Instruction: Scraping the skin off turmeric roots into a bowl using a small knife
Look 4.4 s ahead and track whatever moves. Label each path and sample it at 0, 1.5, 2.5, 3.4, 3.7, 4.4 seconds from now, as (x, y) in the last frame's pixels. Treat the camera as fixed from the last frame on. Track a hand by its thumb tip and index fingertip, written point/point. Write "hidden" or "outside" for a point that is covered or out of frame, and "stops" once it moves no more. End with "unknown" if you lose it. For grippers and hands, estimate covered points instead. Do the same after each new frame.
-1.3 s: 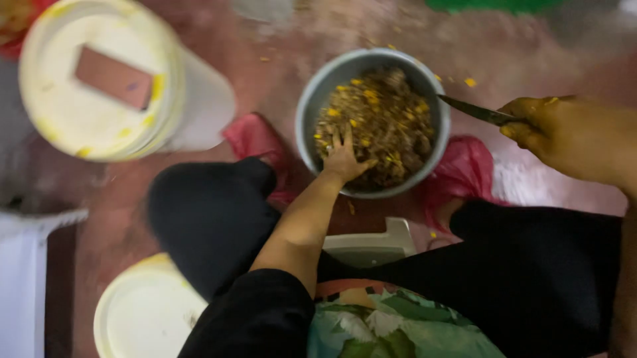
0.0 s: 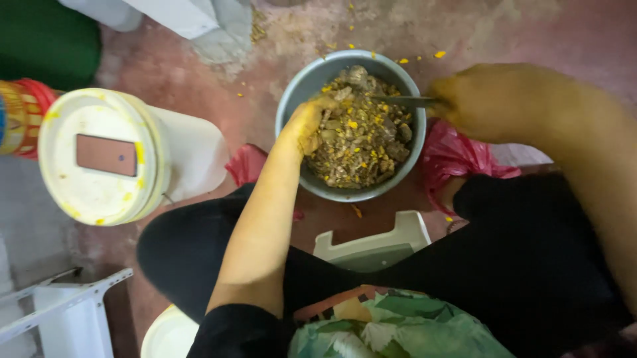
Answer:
small knife: (410, 101) hidden (339, 87) (331, 87) (338, 69) (382, 35)
slender curved turmeric root: hidden (325, 82) (327, 92) (337, 92) hidden hidden
left hand: (342, 103)/(352, 97) (264, 61)/(337, 54) (275, 36)/(341, 53) (289, 50)/(371, 54) (320, 58)/(369, 62) (358, 68)/(387, 54)
right hand: (443, 114)/(427, 114) (366, 139)/(368, 131) (325, 111)/(344, 98) (339, 104)/(357, 102) (332, 88)/(351, 97) (351, 77)/(373, 86)

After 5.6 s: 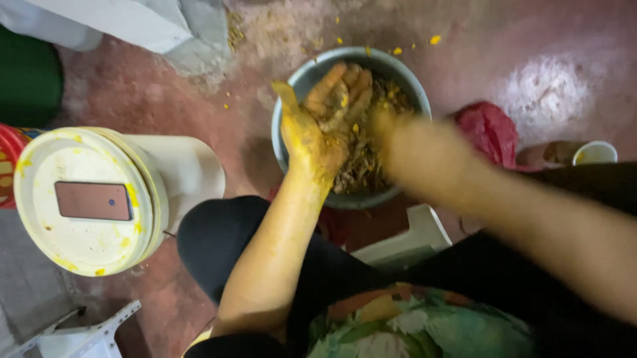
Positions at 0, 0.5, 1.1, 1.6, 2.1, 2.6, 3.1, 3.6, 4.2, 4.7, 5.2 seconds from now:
small knife: hidden (358, 88) hidden hidden (321, 139) (368, 88) (385, 81) (350, 120) (371, 96) (360, 113) (349, 129)
slender curved turmeric root: (339, 104) (344, 110) (349, 100) (337, 102) (325, 100) (329, 98) (333, 96) (337, 93) (344, 103) (340, 105) (338, 104)
left hand: (276, 86)/(344, 72) (277, 84)/(350, 72) (277, 84)/(348, 67) (277, 81)/(329, 58) (261, 88)/(315, 58) (340, 91)/(369, 63) (354, 83)/(365, 58) (276, 76)/(339, 54) (277, 82)/(344, 59) (275, 85)/(340, 61) (273, 89)/(334, 64)
right hand: (383, 144)/(386, 131) (401, 135)/(398, 123) (372, 149)/(381, 143) (362, 146)/(369, 139) (345, 166)/(358, 164) (361, 112)/(355, 111) (371, 106)/(378, 126) (364, 135)/(387, 142) (379, 125)/(398, 123) (376, 118)/(400, 124) (369, 149)/(389, 145)

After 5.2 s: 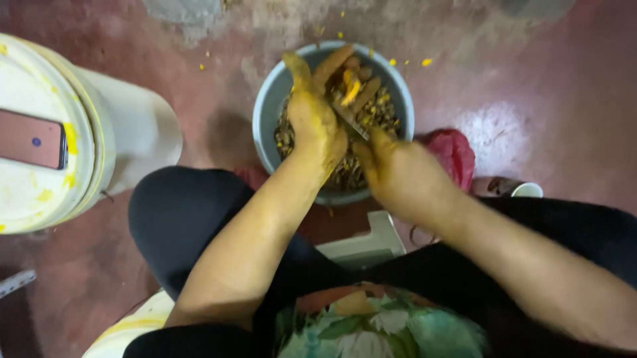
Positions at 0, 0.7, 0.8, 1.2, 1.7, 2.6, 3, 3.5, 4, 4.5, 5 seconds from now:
small knife: (350, 119) (379, 89) (388, 83) (394, 70) (414, 49) (371, 107) (373, 97) (377, 84) (401, 68) (381, 88) (365, 104)
slender curved turmeric root: (349, 89) (358, 103) (368, 101) (375, 107) (361, 102) (362, 111) (364, 113) (345, 111) (351, 110) (356, 109) hidden
left hand: (287, 55)/(353, 48) (342, 63)/(380, 57) (363, 99)/(387, 57) (363, 131)/(383, 74) (350, 127)/(368, 65) (343, 131)/(372, 75) (353, 133)/(358, 64) (348, 126)/(315, 48) (371, 145)/(366, 56) (365, 139)/(374, 73) (360, 129)/(359, 90)
right hand: (367, 144)/(385, 145) (382, 118)/(405, 118) (392, 110)/(413, 118) (406, 96)/(425, 113) (417, 80)/(423, 99) (384, 114)/(387, 111) (394, 89)/(410, 108) (379, 105)/(398, 123) (378, 92)/(382, 101) (387, 107)/(401, 107) (376, 119)/(388, 106)

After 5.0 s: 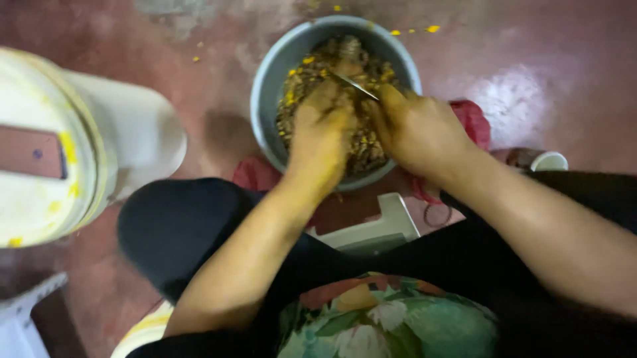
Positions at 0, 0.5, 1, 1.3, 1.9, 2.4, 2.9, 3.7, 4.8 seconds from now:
small knife: (358, 87) (329, 108) (335, 90) (332, 80) (347, 103) (338, 70) (365, 41) (342, 86) (350, 64)
slender curved turmeric root: hidden hidden hidden hidden (348, 79) (357, 73) (354, 99) (346, 105) hidden
left hand: (354, 116)/(349, 73) (341, 120)/(304, 45) (344, 116)/(311, 41) (345, 117)/(321, 51) (346, 95)/(341, 51) (357, 92)/(362, 76) (353, 93)/(357, 64) (348, 92)/(356, 81) (360, 94)/(367, 102)
right hand: (371, 103)/(383, 86) (359, 110)/(357, 54) (358, 102)/(356, 47) (358, 95)/(350, 57) (367, 116)/(363, 42) (363, 92)/(356, 37) (383, 65)/(368, 34) (369, 107)/(366, 44) (380, 97)/(368, 47)

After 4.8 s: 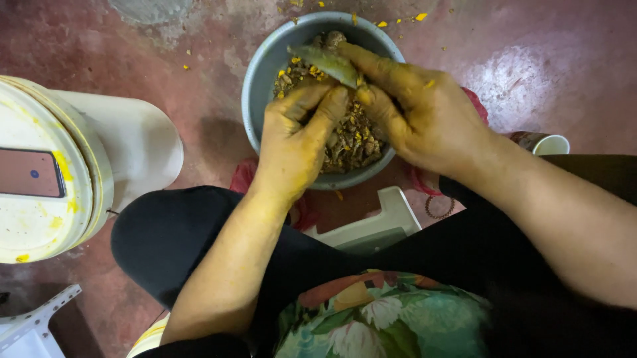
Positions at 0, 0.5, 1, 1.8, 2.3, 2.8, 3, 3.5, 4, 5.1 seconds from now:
small knife: (329, 65) (328, 67) (351, 45) (332, 64) (350, 44) (319, 96) (325, 80) (321, 84) (340, 39) (331, 84)
slender curved turmeric root: hidden hidden (347, 86) (331, 102) (334, 95) (337, 79) (345, 68) (347, 70) (343, 101) (314, 99)
left hand: (343, 94)/(352, 102) (338, 92)/(346, 104) (336, 85)/(341, 79) (325, 85)/(332, 79) (325, 83)/(326, 94) (319, 83)/(322, 94) (328, 92)/(339, 73) (330, 94)/(347, 72) (329, 93)/(348, 74) (254, 58)/(326, 31)
right hand: (362, 96)/(347, 46) (359, 102)/(341, 46) (378, 76)/(355, 34) (363, 102)/(348, 49) (377, 78)/(342, 63) (359, 117)/(360, 39) (362, 106)/(366, 31) (361, 105)/(359, 33) (372, 83)/(353, 39) (362, 108)/(369, 95)

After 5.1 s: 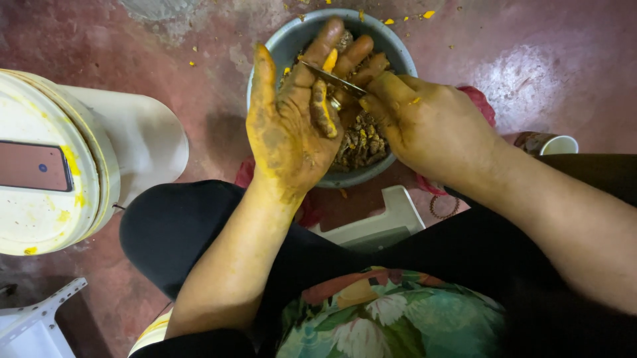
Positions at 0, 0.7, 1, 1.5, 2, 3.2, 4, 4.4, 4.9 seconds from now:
small knife: (338, 81) (344, 99) (346, 106) hidden hidden (411, 41) (365, 77) (344, 94) (338, 100)
slender curved turmeric root: (321, 95) (311, 106) (312, 101) (319, 101) (320, 103) (380, 104) (356, 96) (348, 73) (347, 76)
left hand: (262, 53)/(335, 26) (243, 48)/(350, 59) (258, 53)/(352, 65) (259, 56)/(335, 45) (265, 56)/(354, 68) (373, 118)/(384, 83) (355, 114)/(354, 106) (345, 105)/(358, 59) (347, 108)/(349, 71)
right hand: (369, 105)/(376, 92) (378, 124)/(394, 120) (395, 132)/(384, 123) (392, 145)/(389, 137) (392, 141)/(389, 132) (398, 88)/(396, 59) (389, 99)/(361, 49) (381, 104)/(364, 47) (376, 112)/(360, 44)

